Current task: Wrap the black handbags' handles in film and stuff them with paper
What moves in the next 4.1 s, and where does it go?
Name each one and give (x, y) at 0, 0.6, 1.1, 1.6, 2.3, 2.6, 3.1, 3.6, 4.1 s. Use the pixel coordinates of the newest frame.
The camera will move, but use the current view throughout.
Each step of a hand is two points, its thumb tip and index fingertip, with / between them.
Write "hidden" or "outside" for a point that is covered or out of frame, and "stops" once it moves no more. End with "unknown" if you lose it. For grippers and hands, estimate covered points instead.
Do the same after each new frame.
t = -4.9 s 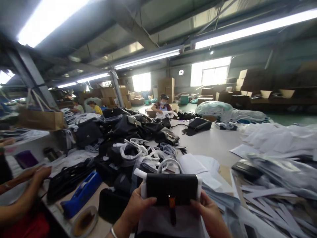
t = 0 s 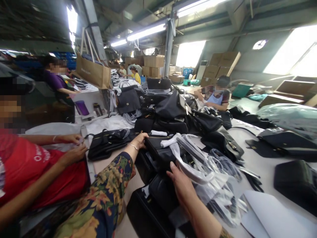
black handbag with gold zipper and wrapped straps: (164, 152) (189, 210) hidden outside outside outside outside outside hidden
left hand: (150, 137)/(150, 136) (136, 200)/(132, 173) unknown

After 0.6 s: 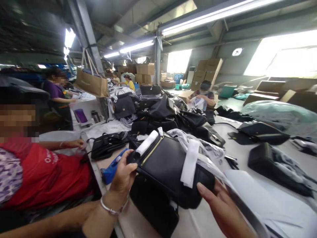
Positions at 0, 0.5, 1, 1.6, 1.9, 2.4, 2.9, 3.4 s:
black handbag with gold zipper and wrapped straps: (171, 169) outside outside outside outside outside outside outside
left hand: (137, 165)/(134, 152) outside outside outside outside outside outside outside

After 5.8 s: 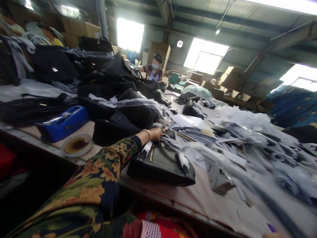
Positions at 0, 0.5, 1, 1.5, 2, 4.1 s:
black handbag with gold zipper and wrapped straps: (162, 163) (162, 163) (162, 163) (161, 163) (163, 165) (169, 165)
left hand: (163, 141)/(162, 138) (161, 141)/(159, 140) (162, 141)/(161, 138) (163, 141)/(163, 139) (169, 135)/(168, 134) (171, 116)/(177, 127)

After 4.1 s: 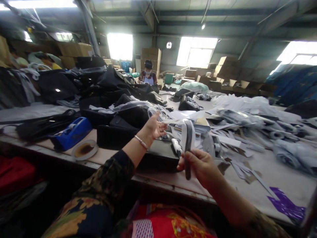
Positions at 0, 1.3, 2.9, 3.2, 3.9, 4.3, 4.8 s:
black handbag with gold zipper and wrapped straps: (159, 151) (163, 150) hidden (167, 147) (163, 149) stops
left hand: (158, 111)/(167, 120) (170, 157)/(170, 160) unknown
right hand: (186, 153)/(183, 159) (170, 164)/(167, 165) unknown

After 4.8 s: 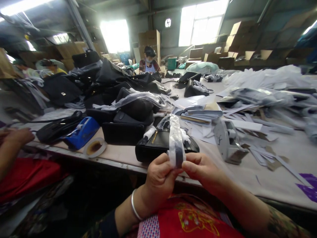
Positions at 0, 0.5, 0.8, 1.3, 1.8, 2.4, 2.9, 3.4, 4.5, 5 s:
black handbag with gold zipper and wrapped straps: (166, 143) (165, 142) (165, 141) (164, 140) (155, 143) (162, 148) (165, 135) (167, 129) (172, 128) (172, 128)
left hand: (179, 168)/(184, 169) (166, 157)/(167, 166) (173, 153)/(172, 158) (166, 152)/(166, 162) (169, 147)/(165, 157) (161, 153)/(158, 140) (167, 152)/(170, 145) (164, 149)/(168, 157) (170, 157)/(172, 160) (171, 147)/(167, 154)
right hand: (179, 166)/(172, 169) (171, 165)/(171, 172) (175, 160)/(174, 165) (166, 160)/(167, 163) (163, 136)/(174, 148) (161, 125)/(169, 130) (164, 84)/(178, 94) (174, 165)/(177, 170) (170, 149)/(174, 156) (169, 154)/(171, 159)

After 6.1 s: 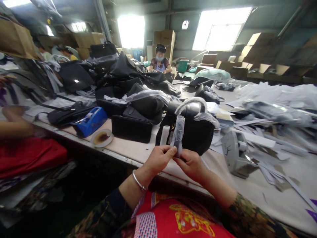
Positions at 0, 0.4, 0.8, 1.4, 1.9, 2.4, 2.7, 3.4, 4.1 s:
black handbag with gold zipper and wrapped straps: (185, 132) (185, 131) (184, 127) (183, 128) (180, 128) (179, 129) (180, 130) (178, 133) (181, 131)
left hand: (177, 147)/(175, 157) (180, 147)/(177, 154) (174, 149)/(174, 152) (165, 141)/(163, 138) (165, 150)/(168, 148) (169, 152)/(165, 142) (169, 152)/(169, 144) (169, 149)/(170, 151) (169, 147)/(170, 151)
right hand: (174, 158)/(175, 161) (177, 152)/(181, 159) (174, 140)/(180, 144) (172, 136)/(176, 140) (171, 135)/(176, 139) (169, 141)/(173, 145) (168, 147)/(173, 147) (168, 147)/(172, 150) (168, 141)/(171, 147)

